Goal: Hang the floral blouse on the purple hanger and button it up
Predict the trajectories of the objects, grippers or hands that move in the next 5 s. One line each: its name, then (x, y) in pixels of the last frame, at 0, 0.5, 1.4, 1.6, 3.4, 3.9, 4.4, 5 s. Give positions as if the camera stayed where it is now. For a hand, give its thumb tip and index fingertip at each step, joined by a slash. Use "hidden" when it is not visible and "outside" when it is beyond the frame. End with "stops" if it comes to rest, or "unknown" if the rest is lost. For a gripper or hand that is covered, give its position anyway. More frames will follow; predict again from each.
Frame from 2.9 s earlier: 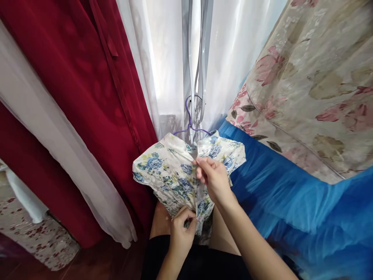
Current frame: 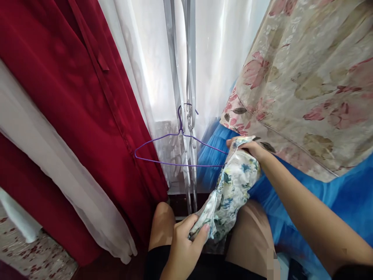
white and blue floral blouse: (227, 193) (197, 197) (193, 183) (196, 180) (186, 195) (187, 203) (184, 206) (192, 201)
purple wire hanger: (181, 144) (181, 144) (181, 144) (181, 144) (194, 126) (198, 141) (198, 138) (198, 138)
left hand: (205, 224)/(199, 238) (158, 212)/(161, 219) (151, 145)/(148, 146) (152, 140)/(147, 147) (174, 209)/(169, 199) (196, 236)/(191, 223) (192, 246)/(188, 230) (175, 232)/(164, 229)
right hand: (230, 140)/(233, 146) (202, 144)/(199, 141) (219, 150)/(219, 152) (248, 155)/(237, 167) (236, 161)/(232, 134) (231, 227)/(229, 221) (204, 213)/(206, 220) (208, 225)/(212, 240)

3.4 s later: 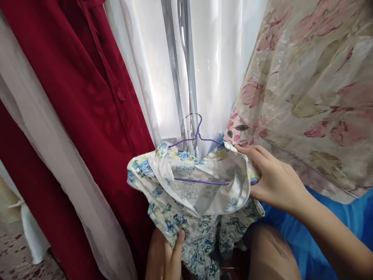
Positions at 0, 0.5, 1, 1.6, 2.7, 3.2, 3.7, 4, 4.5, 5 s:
white and blue floral blouse: (192, 214) (195, 223) (191, 226) (199, 221) (201, 202) (210, 207) (204, 203) (222, 210) (242, 248) (235, 256)
purple wire hanger: (198, 145) (202, 158) stops
left hand: (181, 230)/(176, 217) (205, 264)/(200, 248) (202, 275)/(197, 256) (183, 257)/(171, 252) (217, 256)/(218, 263) (207, 172)/(209, 172) (147, 185)/(147, 193) (182, 210)/(183, 213) (229, 224)/(236, 227) (222, 279)/(224, 271)
right hand: (240, 178)/(234, 151) (243, 254)/(241, 246) (212, 236)/(215, 244) (217, 250)/(223, 269) (209, 165)/(207, 172) (212, 173)/(215, 180) (207, 209)/(212, 215) (248, 221)/(250, 232) (242, 233)/(224, 238) (233, 229)/(222, 217)

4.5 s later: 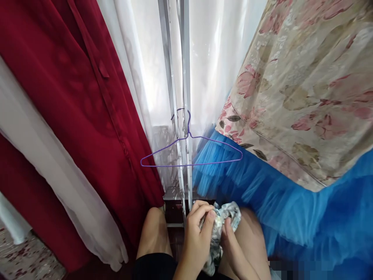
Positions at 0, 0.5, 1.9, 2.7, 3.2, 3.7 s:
white and blue floral blouse: (220, 229) (213, 236) (173, 194) (194, 195) (194, 196) (187, 199)
left hand: (210, 209)/(216, 212) (200, 255)/(203, 248) (135, 167)/(136, 170) (157, 154)/(155, 150) (144, 158)/(148, 158) (135, 166)/(145, 166)
right hand: (222, 216)/(205, 221) (213, 213)/(205, 202) (202, 175)/(203, 181) (239, 162)/(238, 160) unknown

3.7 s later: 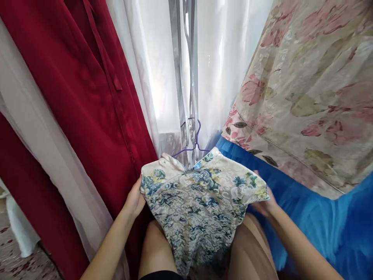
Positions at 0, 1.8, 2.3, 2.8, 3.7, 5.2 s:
white and blue floral blouse: (198, 206) hidden hidden (174, 210) (183, 198) (190, 185)
purple wire hanger: (196, 151) hidden hidden (185, 154) stops

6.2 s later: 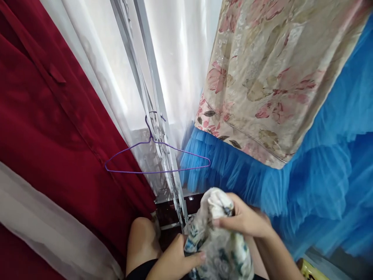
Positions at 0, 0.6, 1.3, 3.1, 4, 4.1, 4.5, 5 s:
white and blue floral blouse: (217, 237) (188, 198) (171, 209) (169, 194) (109, 257) (101, 261) (151, 218) (159, 208)
purple wire hanger: (154, 152) (154, 152) (154, 152) (154, 152) (74, 201) (79, 202) (164, 153) (162, 150)
right hand: (210, 221)/(212, 213) (181, 132)/(194, 145) (170, 139)/(186, 153) (202, 140)/(197, 157) (174, 218)/(153, 182) (175, 208)/(155, 170) (202, 182)/(196, 154) (212, 171)/(196, 147)

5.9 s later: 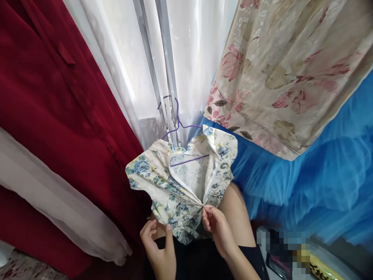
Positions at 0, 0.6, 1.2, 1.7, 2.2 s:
white and blue floral blouse: (181, 187) (178, 178) (180, 184) (184, 172) (202, 182)
left hand: (170, 225)/(159, 221) (193, 211)/(196, 216) (176, 168)/(178, 158) (137, 139)/(140, 142) (168, 174)/(167, 178)
right hand: (204, 206)/(203, 217) (199, 182)/(194, 191) (188, 153)/(185, 163) (188, 169)/(187, 178) (224, 184)/(219, 187)

